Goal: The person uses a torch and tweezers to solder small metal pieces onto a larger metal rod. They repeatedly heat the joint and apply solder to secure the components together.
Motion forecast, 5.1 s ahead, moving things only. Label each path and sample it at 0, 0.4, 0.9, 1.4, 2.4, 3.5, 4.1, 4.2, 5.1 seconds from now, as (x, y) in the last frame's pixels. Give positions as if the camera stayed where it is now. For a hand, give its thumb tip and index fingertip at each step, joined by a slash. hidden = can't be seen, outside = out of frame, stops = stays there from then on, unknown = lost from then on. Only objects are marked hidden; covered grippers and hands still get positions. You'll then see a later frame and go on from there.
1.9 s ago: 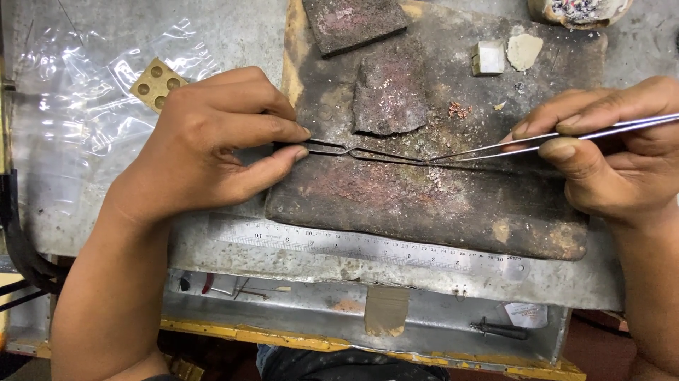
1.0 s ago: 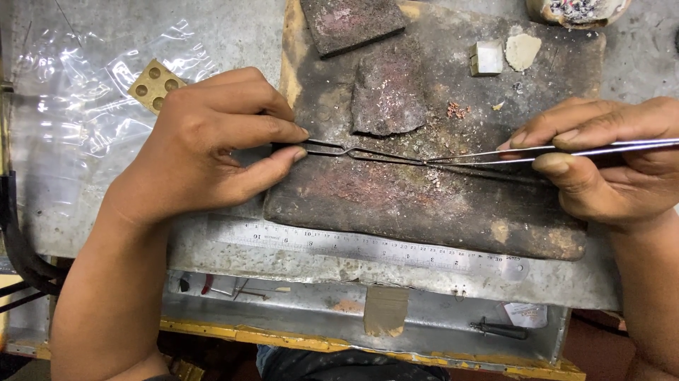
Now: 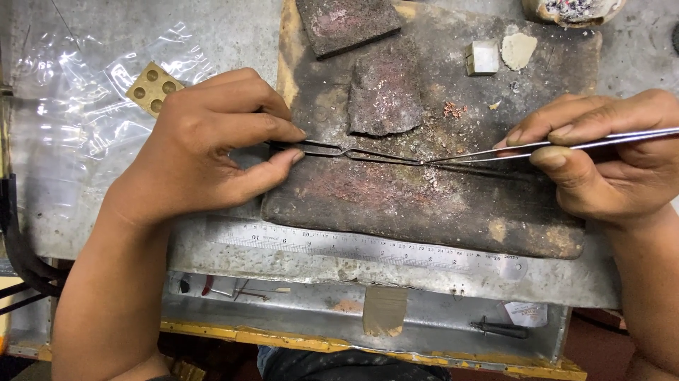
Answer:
long silver tweezers: (558, 146) (570, 133) outside (644, 149) (604, 345) (496, 254) outside outside (590, 112)
brass gas torch with black hose: hidden hidden hidden outside outside (213, 87) (199, 67) (197, 64) (253, 76)
red lighter: hidden hidden (660, 177) (615, 142) (585, 267) (466, 185) (643, 174) (643, 174) hidden
left hand: (304, 146)/(296, 142) (303, 147)/(298, 136) outside outside outside outside/(18, 119) outside/(20, 104) outside/(28, 101) (81, 32)/(88, 86)
right hand: (545, 151)/(555, 138) (561, 132)/(585, 122) outside (629, 152)/(615, 125) (579, 301)/(540, 232) (484, 178)/(472, 131) outside outside (548, 135)/(567, 114)

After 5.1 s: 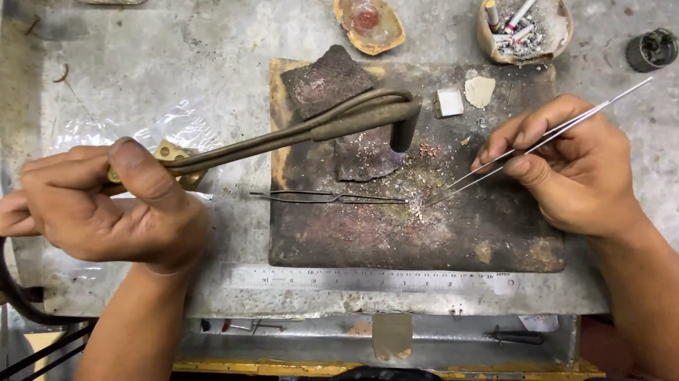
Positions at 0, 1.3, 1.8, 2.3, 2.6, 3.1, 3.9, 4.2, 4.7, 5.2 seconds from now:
long silver tweezers: (543, 142) (541, 142) (540, 142) (524, 86) (498, 78) (485, 92) (485, 93) (484, 92) (486, 92) (490, 86)
brass gas torch with black hose: (249, 148) (248, 140) (244, 140) (230, 134) (247, 131) (253, 145) (252, 146) (251, 144) stops
left hand: (114, 144)/(119, 178) (107, 140)/(115, 175) (106, 138)/(114, 168) (83, 143)/(89, 166) (113, 138)/(109, 156) (120, 146)/(120, 164) (115, 150)/(132, 170) (113, 149)/(134, 170) (107, 152)/(117, 158) (110, 153)/(113, 159)
right hand: (511, 163)/(525, 144) (512, 163)/(528, 144) (512, 162)/(531, 144) (502, 90)/(528, 72) (485, 81)/(512, 63) (474, 95)/(501, 75) (474, 97)/(502, 74) (476, 95)/(502, 73) (478, 94)/(503, 71) (470, 88)/(499, 69)

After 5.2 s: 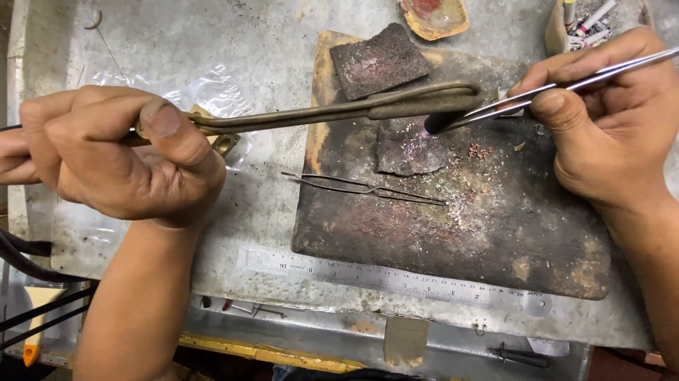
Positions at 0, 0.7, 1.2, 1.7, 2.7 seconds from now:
long silver tweezers: (562, 90) (562, 89) (589, 123) (577, 133) (580, 137)
brass gas torch with black hose: (297, 116) (296, 115) (329, 181) (330, 189) (335, 190)
left hand: (152, 109)/(150, 117) (147, 109)/(145, 117) (199, 161)/(183, 165) (205, 166)/(196, 185) (202, 170)/(189, 175)
right hand: (540, 90)/(576, 72) (544, 91)/(580, 72) (584, 139)/(598, 113) (573, 150)/(591, 119) (568, 151)/(586, 121)

